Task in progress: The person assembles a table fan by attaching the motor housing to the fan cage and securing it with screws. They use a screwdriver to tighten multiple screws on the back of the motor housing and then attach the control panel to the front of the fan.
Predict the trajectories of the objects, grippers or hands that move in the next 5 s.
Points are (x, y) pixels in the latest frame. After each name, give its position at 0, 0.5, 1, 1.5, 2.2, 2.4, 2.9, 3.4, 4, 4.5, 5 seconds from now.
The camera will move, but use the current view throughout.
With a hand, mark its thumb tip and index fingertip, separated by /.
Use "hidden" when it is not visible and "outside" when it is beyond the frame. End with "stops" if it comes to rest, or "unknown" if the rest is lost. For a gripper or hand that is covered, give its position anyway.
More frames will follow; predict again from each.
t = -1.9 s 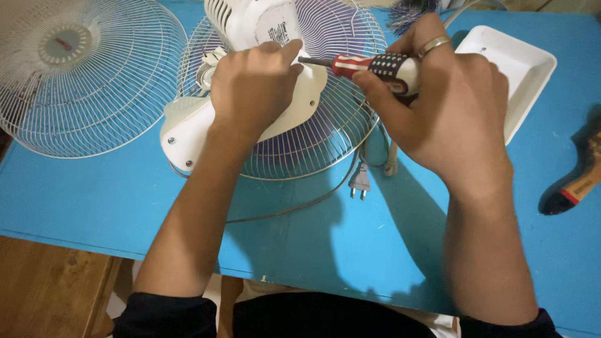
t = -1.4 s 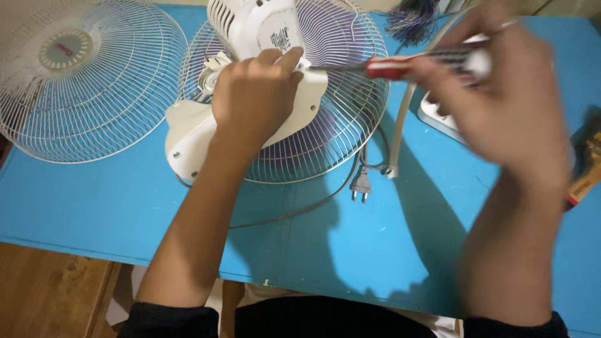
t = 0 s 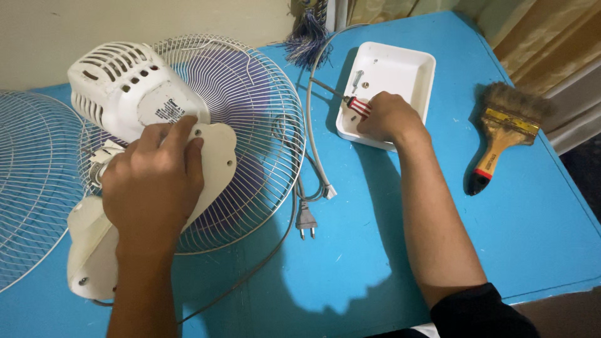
screwdriver with stars-and-stripes handle: (355, 104) (317, 88) (247, 135) (241, 144) (237, 152) (236, 156) (237, 151) (236, 148) (236, 152) (239, 146) (292, 141)
left hand: (195, 139)/(188, 119) (196, 142)/(186, 121) (201, 141)/(182, 119) (217, 186)/(185, 130) (214, 171)/(182, 127) (213, 167)/(182, 126) (210, 167)/(180, 125) (210, 169)/(180, 127) (212, 167)/(180, 124) (213, 174)/(180, 124) (216, 179)/(182, 123)
right hand: (365, 126)/(374, 119) (306, 115)/(303, 112) (238, 159)/(240, 156) (234, 165)/(236, 157) (230, 166)/(236, 157) (231, 167)/(236, 160) (230, 162)/(235, 157) (228, 162)/(234, 155) (227, 162)/(232, 156) (229, 159)/(235, 155) (313, 149)/(302, 134)

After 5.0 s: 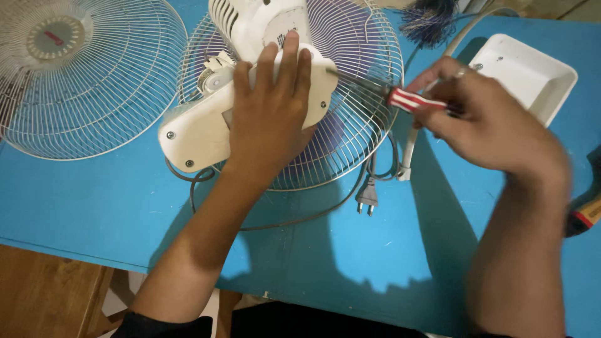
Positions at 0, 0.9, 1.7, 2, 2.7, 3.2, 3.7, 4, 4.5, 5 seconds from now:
screwdriver with stars-and-stripes handle: (402, 99) (394, 116) (394, 113) (393, 112) (394, 111) (391, 110) (370, 119) (379, 119) (382, 114) (380, 111)
right hand: (422, 113)/(415, 95) (415, 130)/(406, 113) (415, 120)/(406, 105) (417, 121)/(409, 104) (415, 122)/(410, 102) (405, 118)/(408, 103) (371, 126)/(390, 126) (375, 116)/(395, 119) (385, 119)/(402, 114) (384, 116)/(399, 108)

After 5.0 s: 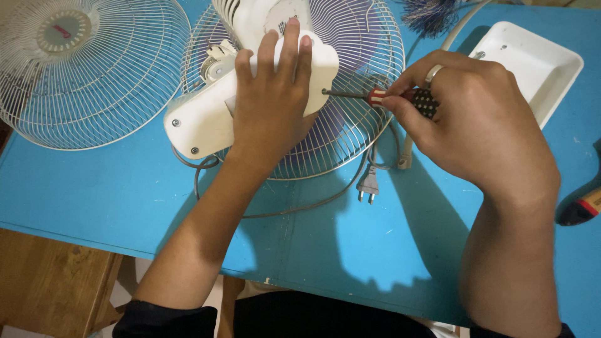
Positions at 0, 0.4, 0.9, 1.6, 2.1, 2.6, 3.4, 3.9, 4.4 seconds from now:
screwdriver with stars-and-stripes handle: (381, 97) (385, 100) (388, 92) (383, 101) (392, 86) (395, 86) (377, 83) (387, 94) (388, 92)
left hand: (312, 110)/(303, 38) (312, 109)/(302, 37) (312, 109)/(303, 38) (310, 109)/(302, 40) (312, 106)/(300, 38) (310, 108)/(300, 39) (304, 100)/(297, 43) (310, 107)/(298, 44) (309, 104)/(298, 43)
right hand: (384, 101)/(400, 93) (400, 116)/(404, 91) (398, 80)/(418, 61) (414, 90)/(412, 102) (425, 88)/(440, 60) (425, 79)/(449, 61) (392, 77)/(428, 44) (406, 64)/(428, 85) (410, 68)/(439, 89)

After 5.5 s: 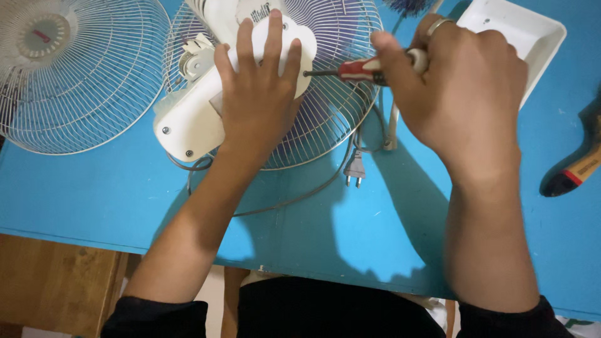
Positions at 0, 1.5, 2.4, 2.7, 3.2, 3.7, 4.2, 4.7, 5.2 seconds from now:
screwdriver with stars-and-stripes handle: (362, 70) (361, 70) (351, 73) (350, 74) (350, 67) (348, 66) (353, 70) stops
left hand: (289, 91)/(291, 46) (293, 94)/(291, 46) (282, 84)/(287, 44) stops
right hand: (381, 47)/(419, 65) (362, 78)/(395, 57) (373, 64)/(401, 45) (363, 64)/(404, 74) (366, 69)/(396, 58) (363, 71)/(376, 55) (363, 75)/(402, 54) (374, 75)/(394, 49) (375, 80)/(393, 53)

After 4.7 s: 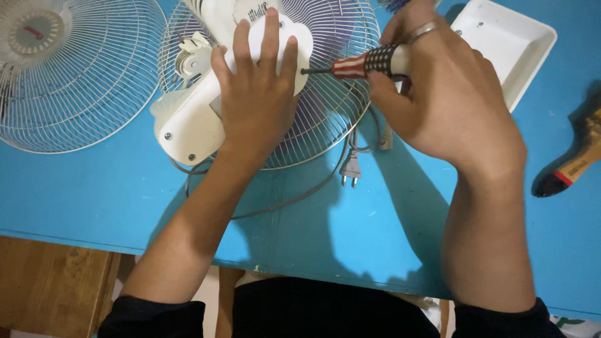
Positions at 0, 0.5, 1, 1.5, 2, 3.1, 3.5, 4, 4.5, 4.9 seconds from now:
screwdriver with stars-and-stripes handle: (355, 67) (353, 70) (361, 70) (360, 68) (357, 67) (356, 70) (354, 70) (352, 73) (361, 69) outside
left hand: (279, 81)/(287, 45) (278, 82)/(286, 43) (281, 81)/(287, 42) (282, 84)/(288, 41) (276, 80)/(286, 40) (282, 72)/(284, 41) (282, 74)/(284, 40) (281, 71)/(285, 41) (281, 74)/(286, 38) (287, 71)/(286, 36)
right hand: (375, 75)/(396, 49) (376, 80)/(395, 53) (381, 83)/(412, 51) (377, 62)/(416, 61) (378, 61)/(411, 68) (368, 80)/(400, 57) (367, 84)/(398, 50) (357, 78)/(391, 62) (379, 79)/(403, 61) outside

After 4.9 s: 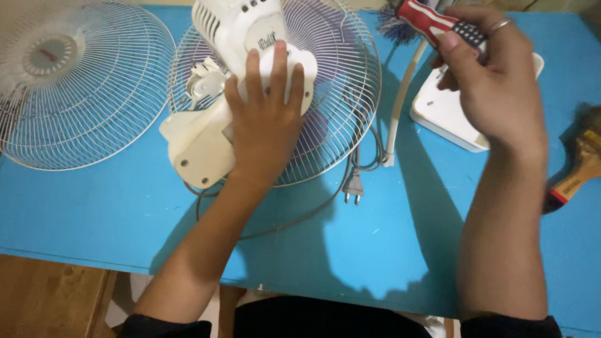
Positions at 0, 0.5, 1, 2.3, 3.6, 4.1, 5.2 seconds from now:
screwdriver with stars-and-stripes handle: (421, 17) (340, 64) (331, 82) (229, 94) (213, 97) (202, 109) (210, 100)
white and purple fan control base: (239, 121) (235, 127) (226, 142) (68, 153) (112, 182) (85, 161) (79, 141)
grey power cord with plug: (303, 220) (303, 220) (303, 220) (303, 220) (303, 220) (303, 220) (234, 218)
left hand: (291, 97)/(292, 67) (284, 114)/(295, 78) (273, 171)/(247, 141) (46, 195)/outside (147, 191)/(125, 178) (102, 173)/(75, 160) (157, 199)/(172, 199)
right hand: (444, 37)/(445, 17) (330, 89)/(331, 81) (312, 102)/(311, 94) (201, 106)/(200, 94) (183, 120)/(203, 109) (169, 126)/(179, 105) (177, 109)/(189, 101)

